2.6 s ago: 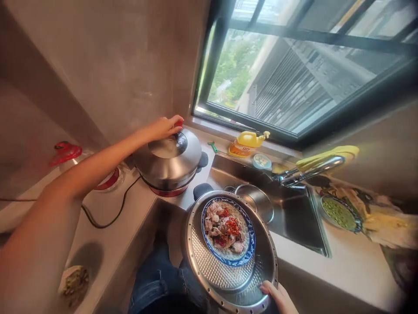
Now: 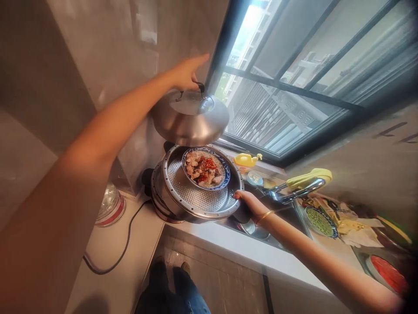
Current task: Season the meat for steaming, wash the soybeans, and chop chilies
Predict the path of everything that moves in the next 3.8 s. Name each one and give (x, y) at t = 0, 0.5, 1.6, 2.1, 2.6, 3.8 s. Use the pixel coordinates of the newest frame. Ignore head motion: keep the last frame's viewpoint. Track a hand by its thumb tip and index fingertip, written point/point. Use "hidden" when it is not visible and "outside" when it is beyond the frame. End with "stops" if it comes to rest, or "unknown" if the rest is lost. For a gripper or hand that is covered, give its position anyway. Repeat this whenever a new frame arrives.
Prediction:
domed steel steamer lid: (190, 118) (191, 121) (194, 119) (193, 129) (191, 140) (205, 175)
perforated steel steamer tray: (201, 183) (187, 177) (195, 176) (195, 179) (207, 210) (207, 210)
blue patterned plate of meat with chilies: (206, 168) (192, 166) (190, 165) (187, 166) hidden hidden
left hand: (208, 93)/(206, 55) (196, 93)/(204, 63) (196, 89)/(205, 54) unknown
right hand: (234, 196)/(236, 198) (217, 185)/(220, 186) (220, 177)/(218, 177) (218, 172)/(213, 171) (225, 162)/(218, 162) (266, 214)/(254, 213)

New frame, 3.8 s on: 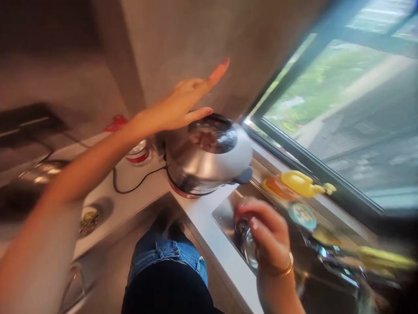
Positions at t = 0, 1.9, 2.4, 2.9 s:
second perforated steel steamer tray: hidden (199, 274) (298, 279) (310, 277)
left hand: (210, 111)/(224, 77) outside outside/(394, 301) outside/(350, 304)
right hand: (245, 213)/(233, 207) outside outside (315, 309)/(317, 312)

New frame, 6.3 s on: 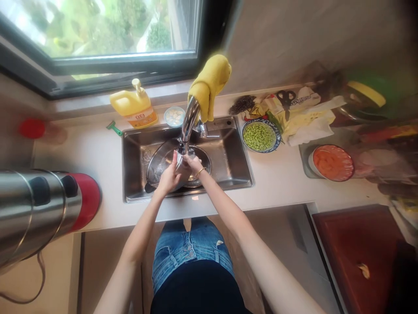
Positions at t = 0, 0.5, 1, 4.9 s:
second perforated steel steamer tray: (175, 166) (138, 168) (117, 174) outside
left hand: (179, 175)/(174, 152) (170, 188)/(178, 172) (172, 198)/(167, 184) unknown

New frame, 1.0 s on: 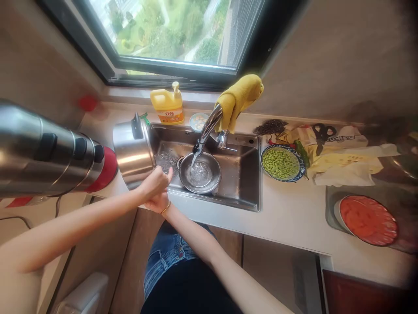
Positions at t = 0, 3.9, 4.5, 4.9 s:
domed steel steamer lid: (10, 148) hidden outside outside
second perforated steel steamer tray: (136, 154) outside (6, 149) (16, 159)
right hand: (154, 180)/(137, 185) outside unknown

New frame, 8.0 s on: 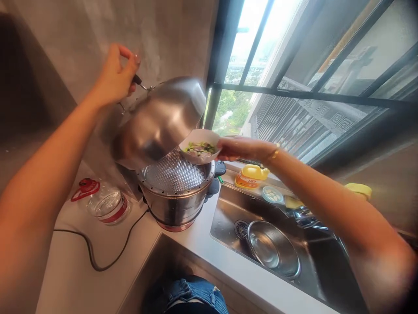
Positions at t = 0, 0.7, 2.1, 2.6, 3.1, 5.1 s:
domed steel steamer lid: (159, 122) (165, 150) (174, 161) (177, 160) (170, 155) hidden
red pot with steel interior: (272, 249) (272, 249) (272, 249) (272, 249) (272, 249) (279, 220)
left hand: (138, 57)/(134, 60) (175, 99)/(170, 93) (193, 125)/(187, 118) (195, 124)/(186, 117) unknown

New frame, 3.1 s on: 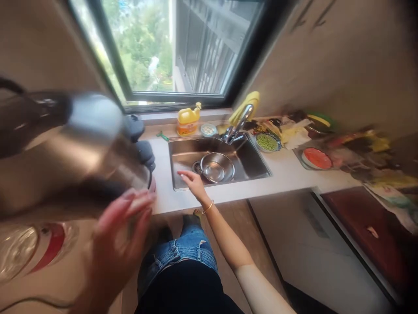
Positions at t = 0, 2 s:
red pot with steel interior: (217, 168) (207, 155)
right hand: (182, 174)/(177, 172) (220, 166)/(219, 166)

